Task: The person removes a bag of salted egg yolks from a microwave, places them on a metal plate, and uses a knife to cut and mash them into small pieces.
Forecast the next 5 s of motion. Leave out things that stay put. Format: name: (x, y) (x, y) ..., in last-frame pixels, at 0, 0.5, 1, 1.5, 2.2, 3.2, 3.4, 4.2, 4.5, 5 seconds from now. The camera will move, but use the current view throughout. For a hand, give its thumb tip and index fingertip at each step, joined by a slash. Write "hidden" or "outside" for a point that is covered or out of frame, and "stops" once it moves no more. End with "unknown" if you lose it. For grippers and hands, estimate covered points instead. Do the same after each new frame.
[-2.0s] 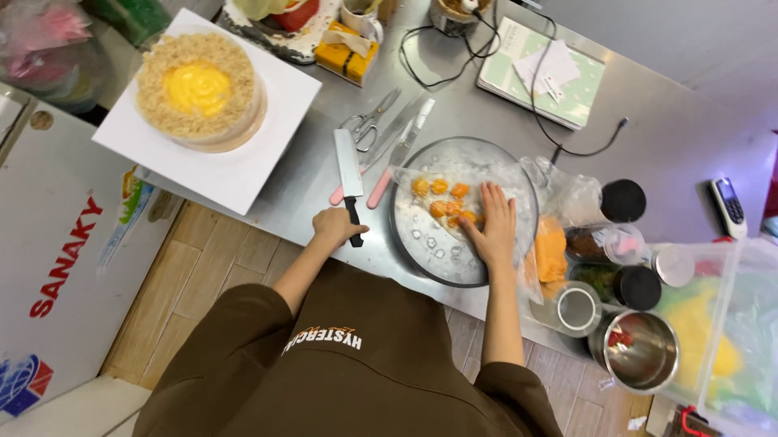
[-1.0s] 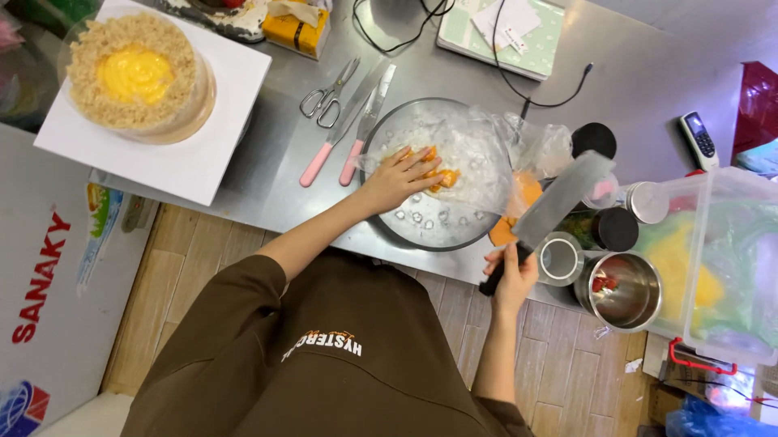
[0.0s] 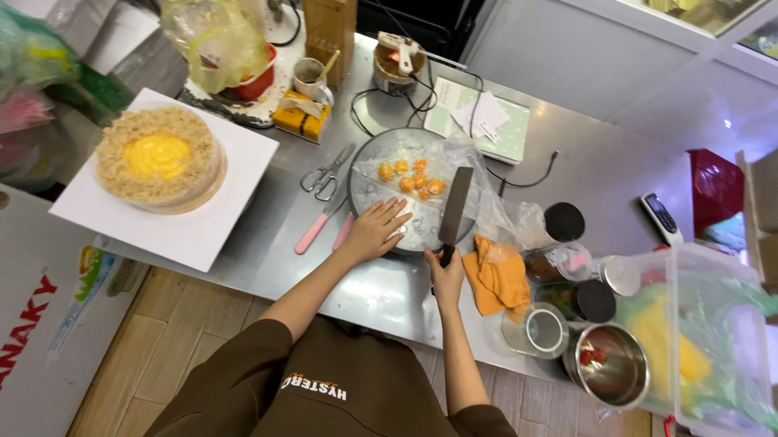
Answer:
black-handled kitchen knife: (452, 221) (453, 217) (453, 211) (456, 210) (459, 200) (408, 220) (439, 210) (450, 216) (479, 204) (441, 220)
left hand: (402, 236)/(410, 214) (399, 232)/(406, 214) (392, 202)/(403, 173) (392, 200)/(396, 170) (381, 198)/(380, 168) (340, 213)/(335, 193) (348, 212)/(345, 191) (360, 209)/(356, 187) stops
right hand: (427, 252)/(439, 260) (427, 249)/(439, 256) (447, 251)/(453, 223) (452, 253)/(454, 234) (446, 245)/(452, 224) (418, 257)/(418, 233) (427, 254)/(430, 232) (443, 256)/(447, 238) (457, 251)/(463, 235) (447, 259)/(447, 238)

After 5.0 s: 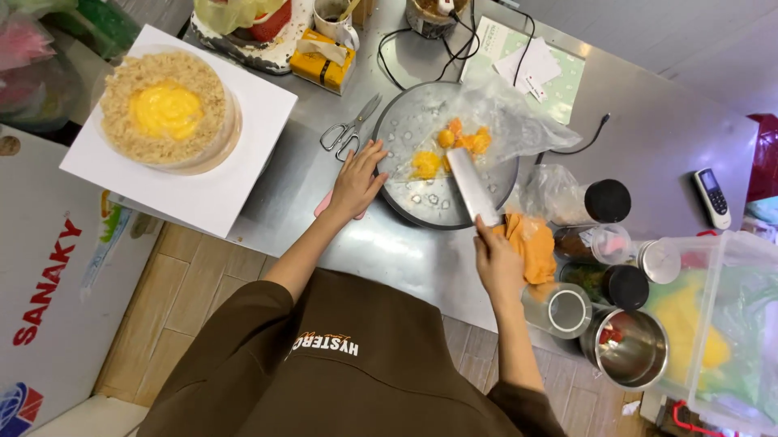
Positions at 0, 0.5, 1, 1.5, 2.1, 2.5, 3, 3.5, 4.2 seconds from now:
black-handled kitchen knife: (477, 199) (516, 180) (473, 175) (508, 169) (478, 175) (481, 174) (479, 182) (478, 175) (481, 186)
left hand: (386, 179)/(385, 156) (385, 176)/(384, 154) (386, 175)/(385, 153) (385, 176)/(384, 154) (385, 176)/(385, 154) (397, 167)/(396, 153) (464, 149)/(459, 86) (459, 150)/(465, 78) (465, 160)/(492, 104)
right hand: (479, 241)/(480, 219) (500, 230)/(514, 208) (472, 213)/(476, 188) (498, 211)/(507, 190) (487, 210)/(489, 191) (486, 215)/(485, 193) (482, 220)/(485, 198) (490, 216)/(490, 191) (483, 231)/(490, 199)

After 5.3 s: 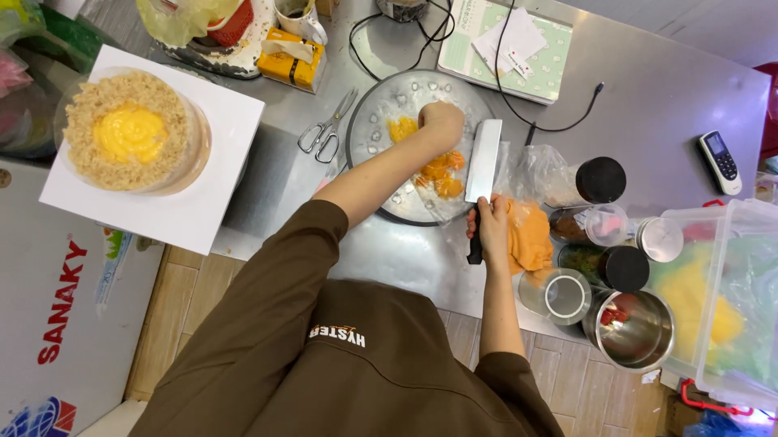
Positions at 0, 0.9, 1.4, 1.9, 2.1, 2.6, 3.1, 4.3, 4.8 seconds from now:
black-handled kitchen knife: (481, 175) (487, 185) (467, 187) (468, 190) (468, 190) (460, 174) (454, 176) (458, 178) (460, 189)
left hand: (444, 132)/(445, 127) (439, 133)/(444, 127) (440, 131)/(439, 125) (451, 159)/(454, 156) (437, 193)/(445, 183) (450, 185)/(443, 180) (514, 166)/(517, 140) (510, 157)/(506, 130) (437, 177)/(432, 141)
right hand: (481, 198)/(480, 199) (486, 214)/(485, 213) (467, 212)/(467, 213) (468, 214)/(469, 211) (469, 213)/(471, 205) (465, 214)/(472, 193) (466, 207)/(469, 191) (463, 211)/(466, 192) (467, 226)/(470, 205)

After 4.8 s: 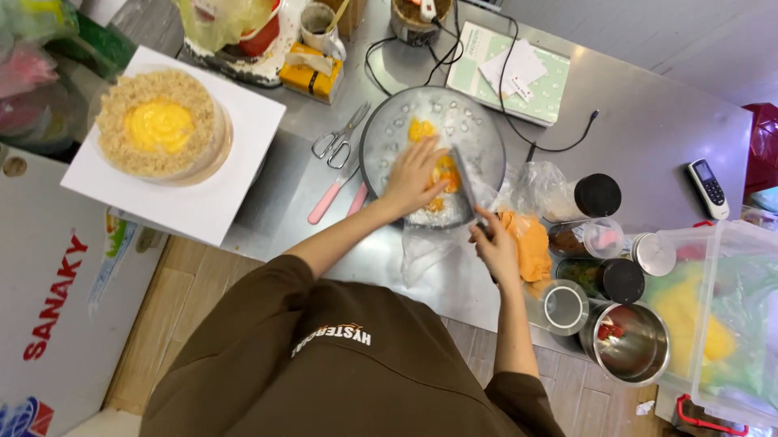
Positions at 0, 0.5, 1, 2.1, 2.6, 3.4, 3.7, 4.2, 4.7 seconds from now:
black-handled kitchen knife: (468, 194) (478, 178) (485, 179) (470, 164) (463, 162) (449, 165) (447, 162) (442, 157) (434, 162)
left hand: (447, 181)/(444, 147) (436, 208)/(425, 157) (438, 194)/(445, 160) (450, 179)/(450, 144) (453, 196)/(453, 169) (434, 187)/(415, 143) (424, 191)/(407, 148) (417, 204)/(404, 161) (417, 203)/(404, 160)
right hand: (473, 229)/(477, 210) (475, 206)/(486, 197) (485, 202)/(495, 192) (477, 188)/(484, 185) (471, 187)/(477, 185) (455, 189)/(462, 185) (451, 187)/(458, 185) (446, 187)/(453, 184) (440, 188)/(447, 183)

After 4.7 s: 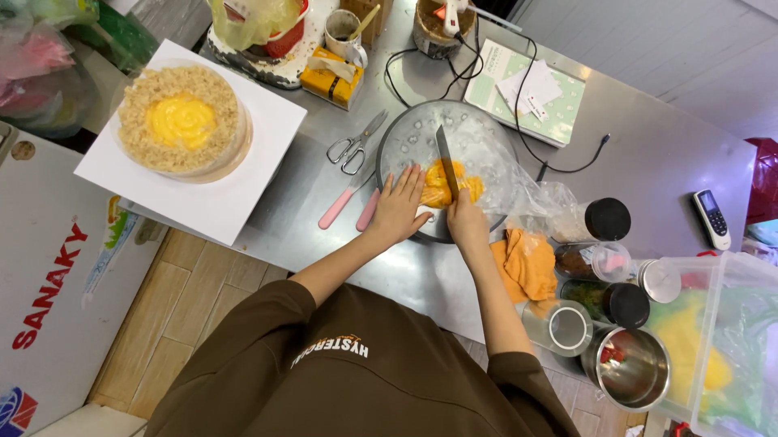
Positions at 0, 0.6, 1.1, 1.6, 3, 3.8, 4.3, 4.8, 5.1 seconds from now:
black-handled kitchen knife: (450, 174) (447, 175) (450, 176) (447, 177) (498, 201) (490, 152) (485, 192) (485, 187) (471, 187)
clear plastic bag of salted egg yolks: (450, 183) (453, 183) (457, 183) (457, 183) (461, 169) (461, 178) (460, 159) stops
left hand: (431, 214)/(421, 171) (430, 216)/(428, 179) (433, 213)/(432, 188) (433, 211)/(433, 182) (459, 232)/(477, 186) (447, 224)/(466, 186) (445, 248)/(460, 234) (445, 220)/(446, 191) (444, 225)/(448, 193)
right hand: (454, 200)/(461, 195) (453, 201)/(459, 198) (456, 203)/(463, 200) (452, 201)/(459, 198) (494, 223)/(503, 211) (492, 173)/(499, 166) (484, 216)/(493, 210) (484, 213)/(492, 210) (472, 217)/(480, 213)

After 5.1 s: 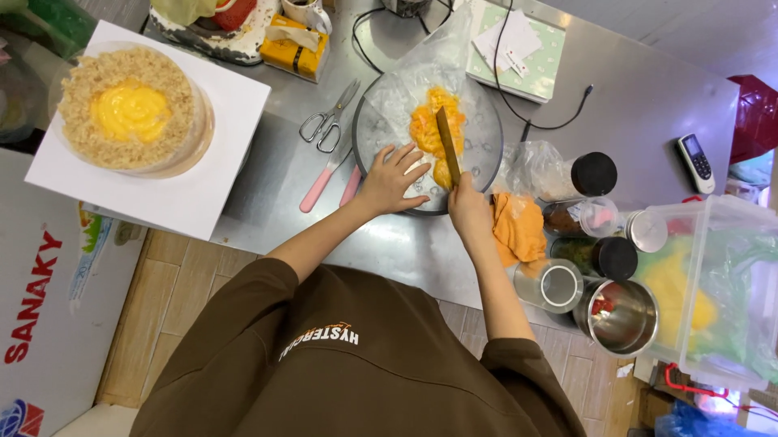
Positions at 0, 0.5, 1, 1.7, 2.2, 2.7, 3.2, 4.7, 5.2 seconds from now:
black-handled kitchen knife: (451, 158) (442, 160) (438, 161) (429, 140) (428, 130) (431, 134) (425, 131) (431, 131) (456, 140)
clear plastic bag of salted egg yolks: (438, 125) (438, 125) (438, 125) (438, 125) (438, 125) (438, 125) (438, 125) (438, 125) (427, 138)
left hand: (426, 200)/(427, 167) (424, 201)/(425, 169) (423, 192)/(422, 165) (413, 184)/(410, 159) (414, 183)/(411, 158) (415, 184)/(412, 160) (414, 184)/(412, 160) (417, 187)/(413, 166) (420, 157)/(426, 129)
right hand: (454, 189)/(462, 184) (447, 191)/(455, 184) (443, 190)/(452, 181) (438, 170)/(444, 164) (436, 160)/(444, 154) (439, 159)/(446, 155) (433, 162)/(441, 158) (438, 161)/(445, 155) (455, 162)/(464, 157)

